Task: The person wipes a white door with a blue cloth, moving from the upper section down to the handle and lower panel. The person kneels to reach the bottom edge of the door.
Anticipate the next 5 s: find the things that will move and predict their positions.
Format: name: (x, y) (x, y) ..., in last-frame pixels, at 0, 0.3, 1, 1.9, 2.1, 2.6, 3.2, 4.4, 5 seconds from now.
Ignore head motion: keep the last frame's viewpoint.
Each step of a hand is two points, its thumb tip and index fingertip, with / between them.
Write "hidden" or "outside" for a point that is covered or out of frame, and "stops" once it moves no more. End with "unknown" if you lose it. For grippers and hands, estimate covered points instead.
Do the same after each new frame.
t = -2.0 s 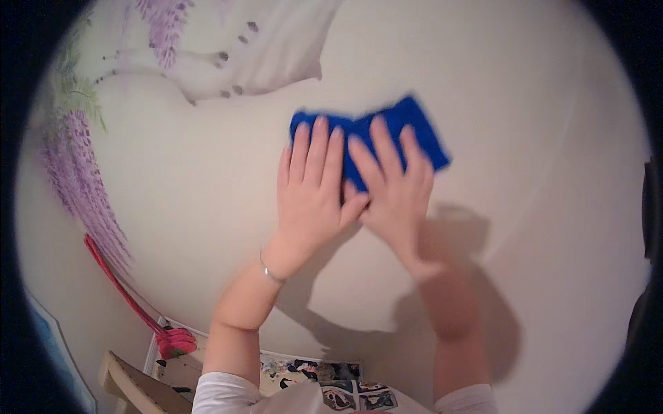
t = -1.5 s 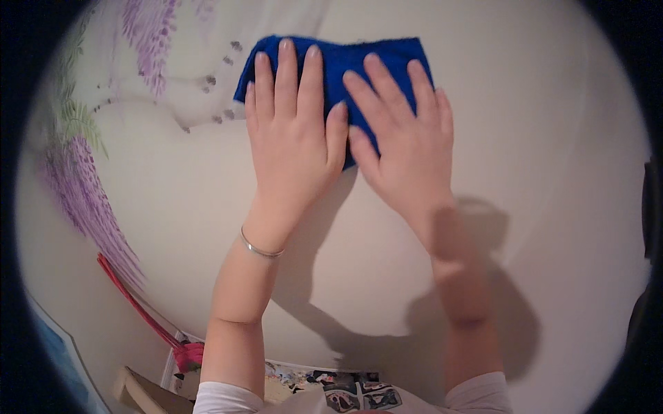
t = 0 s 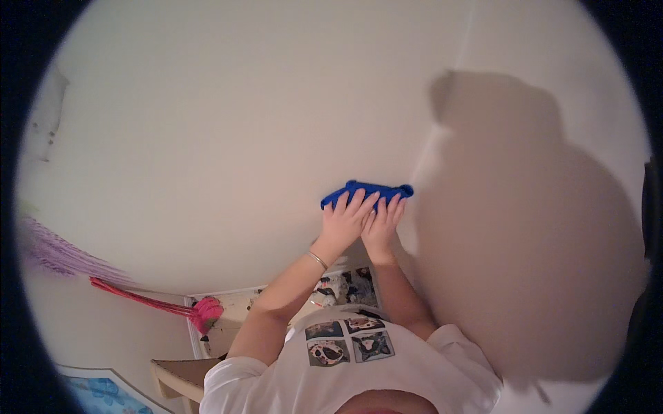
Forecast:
blue cloth: (366, 194) (362, 182) (267, 205) (176, 189) (111, 146) (73, 185) (135, 191) (262, 203) (334, 228)
left hand: (371, 212)/(374, 194) (366, 204)/(368, 182) (282, 215)/(261, 204) (200, 192)/(156, 193) (138, 153)/(97, 147) (88, 189)/(69, 193) (151, 191)/(124, 194) (276, 209)/(262, 196) (328, 248)/(337, 233)
right hand: (370, 211)/(380, 197) (359, 202)/(375, 186) (287, 218)/(273, 212) (207, 199)/(176, 194) (149, 163)/(117, 151) (98, 192)/(76, 191) (157, 201)/(139, 192) (288, 219)/(285, 205) (331, 245)/(345, 227)

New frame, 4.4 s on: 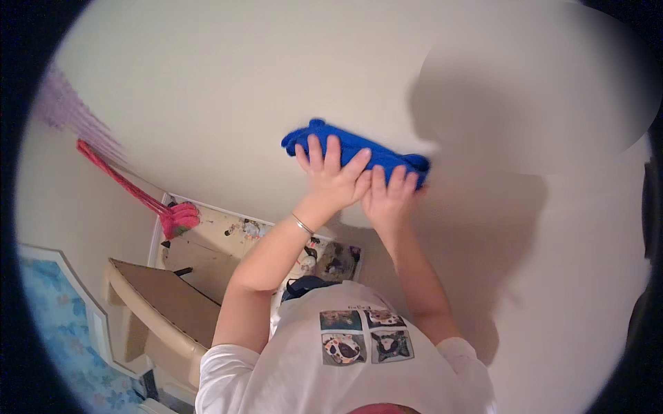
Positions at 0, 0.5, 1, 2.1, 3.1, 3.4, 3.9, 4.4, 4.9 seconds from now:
blue cloth: (355, 154) (387, 211) (422, 216) (362, 201) (334, 202) (320, 195) (295, 151) (235, 163) (212, 152)
left hand: (370, 171)/(369, 151) (373, 226)/(392, 218) (408, 230)/(424, 225) (365, 213)/(349, 199) (336, 201)/(331, 204) (302, 194)/(301, 199) (314, 157)/(283, 146) (237, 155)/(218, 156) (217, 148)/(196, 152)
right hand: (366, 184)/(375, 170) (373, 224)/(395, 215) (411, 223)/(426, 222) (367, 218)/(366, 207) (347, 213)/(333, 204) (348, 216)/(333, 204) (325, 185)/(310, 178) (286, 187)/(271, 179) (250, 169)/(236, 163)

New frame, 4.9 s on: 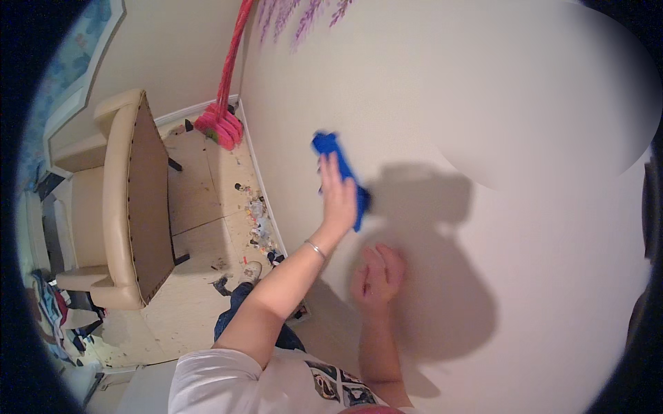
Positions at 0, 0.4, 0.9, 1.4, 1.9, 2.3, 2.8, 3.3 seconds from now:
blue cloth: (342, 179) (358, 171) (391, 236) (456, 143) (400, 95) (464, 31) (581, 79) (592, 241)
left hand: (349, 183)/(331, 158) (368, 172)/(347, 145) (406, 257)/(390, 216) (464, 180)/(468, 122) (413, 128)/(412, 78) (484, 85)/(478, 12) (586, 146)/(604, 62) (555, 299)/(615, 263)
right hand: (367, 265)/(367, 249) (364, 264)/(365, 249) (367, 296)/(395, 278) (383, 224)/(451, 184) (341, 160)/(392, 123) (417, 96)/(497, 66) (474, 205)/(541, 176) (495, 297)/(553, 289)

